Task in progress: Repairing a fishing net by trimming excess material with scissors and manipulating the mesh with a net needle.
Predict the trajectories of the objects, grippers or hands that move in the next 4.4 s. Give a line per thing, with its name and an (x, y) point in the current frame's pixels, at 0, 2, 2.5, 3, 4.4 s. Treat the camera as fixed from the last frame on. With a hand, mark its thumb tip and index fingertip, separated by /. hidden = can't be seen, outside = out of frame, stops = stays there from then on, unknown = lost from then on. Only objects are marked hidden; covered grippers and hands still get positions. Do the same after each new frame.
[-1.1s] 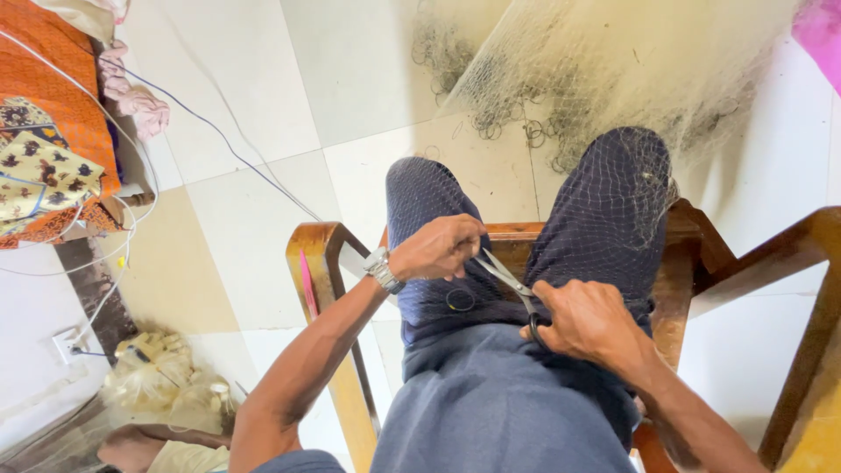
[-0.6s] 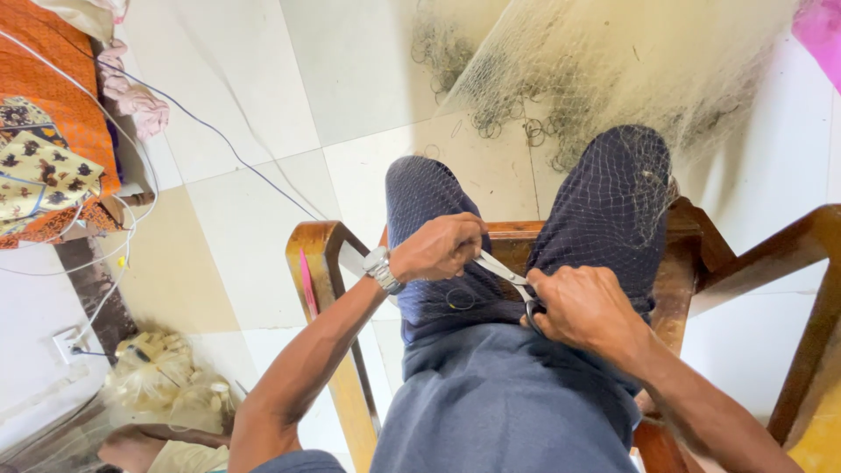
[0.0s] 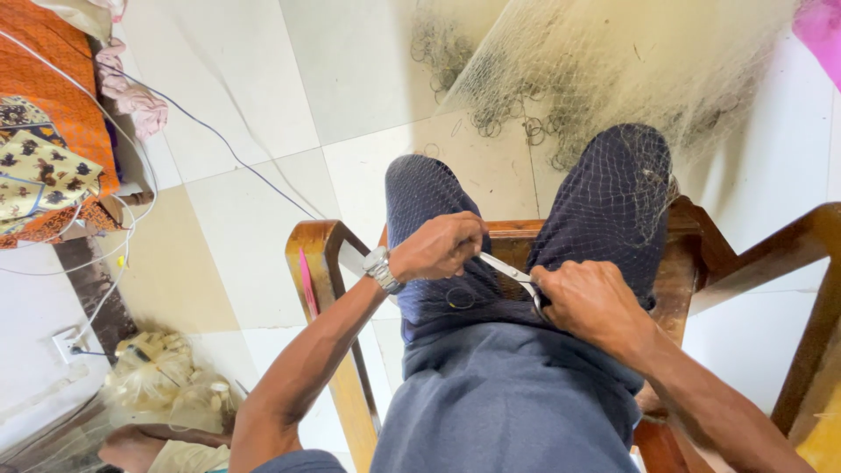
black-handled scissors: (522, 279) hidden outside outside hidden
pink net needle: (307, 284) (307, 284) (287, 280) (265, 275) (484, 251)
translucent fishing net: (598, 99) (618, 40) stops
left hand: (476, 244)/(472, 249) (288, 290)/(264, 271) (298, 294)/(293, 287) (279, 287)/(273, 286) (485, 275)/(491, 272)

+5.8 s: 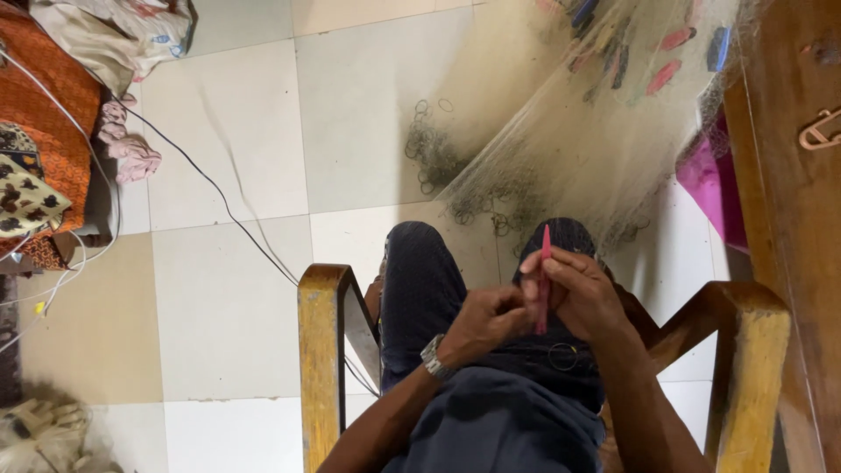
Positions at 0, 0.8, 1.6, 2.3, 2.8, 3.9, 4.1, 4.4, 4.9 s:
pink net needle: (544, 279) (539, 292) (488, 311) (496, 312) (514, 304) (528, 315) (525, 312) (520, 305) (528, 315)
left hand: (534, 311)/(525, 312) (510, 292)/(519, 283) (456, 270)/(462, 280) (466, 260)/(470, 273) (474, 270)/(476, 288) (459, 280)/(464, 288) (469, 277)/(474, 287) (498, 273)/(506, 285) (484, 270)/(490, 282)
right hand: (544, 261)/(524, 263) (544, 297)/(531, 310) (488, 320)/(476, 304) (501, 322)/(517, 336) (515, 315)/(529, 332) (530, 329)/(528, 317) (526, 325)/(520, 320) (528, 320)/(522, 320) (531, 321)/(546, 347)

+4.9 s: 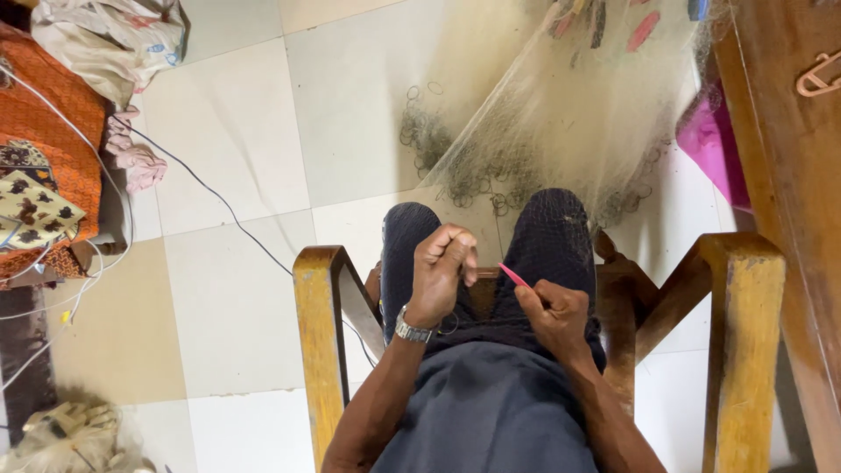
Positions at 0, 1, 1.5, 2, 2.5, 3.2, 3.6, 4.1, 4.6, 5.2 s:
pink net needle: (519, 281) (670, 274) (645, 270) (790, 343) (522, 302) (542, 327) (549, 329) (546, 324) (541, 314) (538, 282)
translucent fishing net: (560, 121) (554, 128) (529, 125) (554, 125) (548, 134) (533, 170) (533, 173) (530, 164) (507, 179) (508, 178)
left hand: (467, 235)/(474, 247) (460, 308)/(464, 315) (438, 296)/(443, 298) (478, 259)/(470, 242) (481, 301)/(483, 277) (493, 310)/(492, 292) (502, 306)/(502, 287) (511, 302)/(504, 281) (502, 305)/(500, 288) (497, 300)/(496, 287)
right hand: (522, 287)/(538, 311) (642, 292)/(632, 278) (624, 288)/(618, 275) (761, 344)/(735, 342) (528, 310)/(530, 303) (544, 338)/(541, 335) (551, 341)/(548, 339) (549, 337)/(544, 337) (541, 325)/(536, 326) (536, 297)/(534, 299)

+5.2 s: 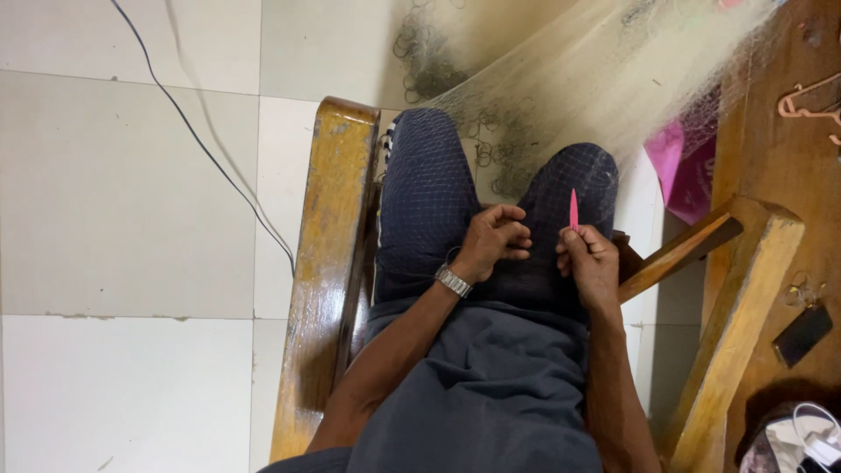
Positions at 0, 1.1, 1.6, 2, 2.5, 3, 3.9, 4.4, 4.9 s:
pink net needle: (574, 217) (641, 204) (548, 238) (555, 239) (554, 245) (537, 242) (425, 282) (432, 243) (417, 252)
translucent fishing net: (585, 92) (569, 90) (576, 92) (580, 90) (576, 90) (578, 87) (593, 89) (601, 86) (617, 85)
left hand: (524, 229)/(522, 216) (528, 238)/(524, 215) (517, 233)/(515, 207) (514, 240)/(515, 216) (504, 241)/(508, 220) (505, 246)/(508, 227) (481, 247)/(512, 227) (509, 259)/(515, 242) (467, 232)/(439, 222)
right hand: (568, 232)/(562, 234) (626, 220)/(618, 210) (553, 253)/(545, 249) (559, 253)/(551, 250) (569, 252)/(562, 242) (555, 249)/(547, 238) (468, 248)/(477, 247) (467, 213)/(491, 202) (467, 235)/(512, 225)

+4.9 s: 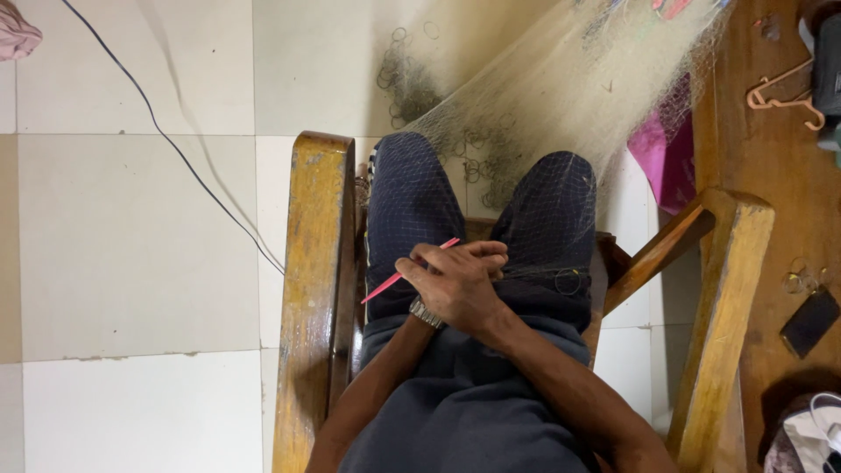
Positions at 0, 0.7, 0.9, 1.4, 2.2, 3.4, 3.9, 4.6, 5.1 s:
pink net needle: (405, 272) (399, 276) (400, 276) (398, 278) (498, 244) (625, 164) (681, 212) (407, 372) (374, 385)
left hand: (442, 248)/(416, 241) (493, 238)/(474, 216) (489, 250)/(492, 226) (511, 258)/(512, 250) (499, 259)/(500, 246) (503, 252)/(495, 259) (496, 252)/(500, 255) stops
right hand: (452, 252)/(493, 239) (456, 258)/(499, 244) (474, 264)/(496, 271) (449, 255)/(499, 255) (480, 252)/(482, 249) (627, 160)/(625, 154) (672, 210)/(666, 202) (421, 366)/(403, 355) (394, 375)/(386, 363)

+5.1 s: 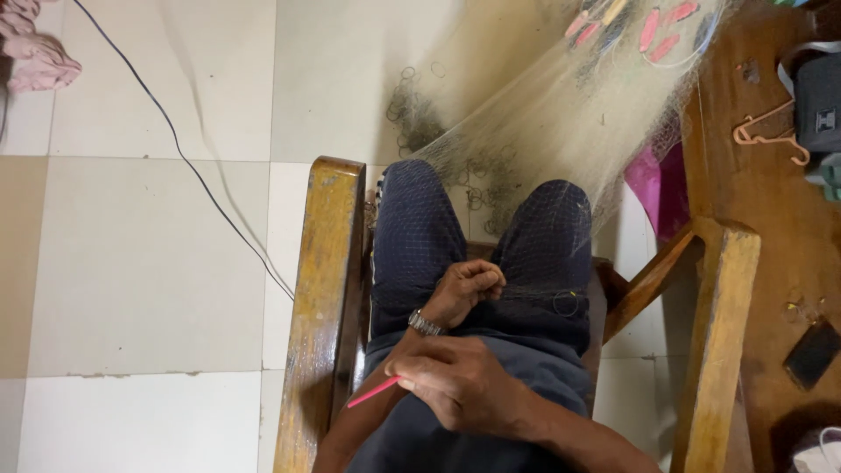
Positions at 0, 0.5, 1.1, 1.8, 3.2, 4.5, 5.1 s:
pink net needle: (381, 388) (380, 397) (364, 434) (366, 433) (518, 296) (512, 284) (501, 275)
right hand: (400, 378)/(393, 367) (402, 379)/(392, 376) (390, 406)/(375, 402) (388, 411)/(371, 408) (534, 309)/(530, 300) (527, 293)/(521, 286) (516, 287)/(514, 282)

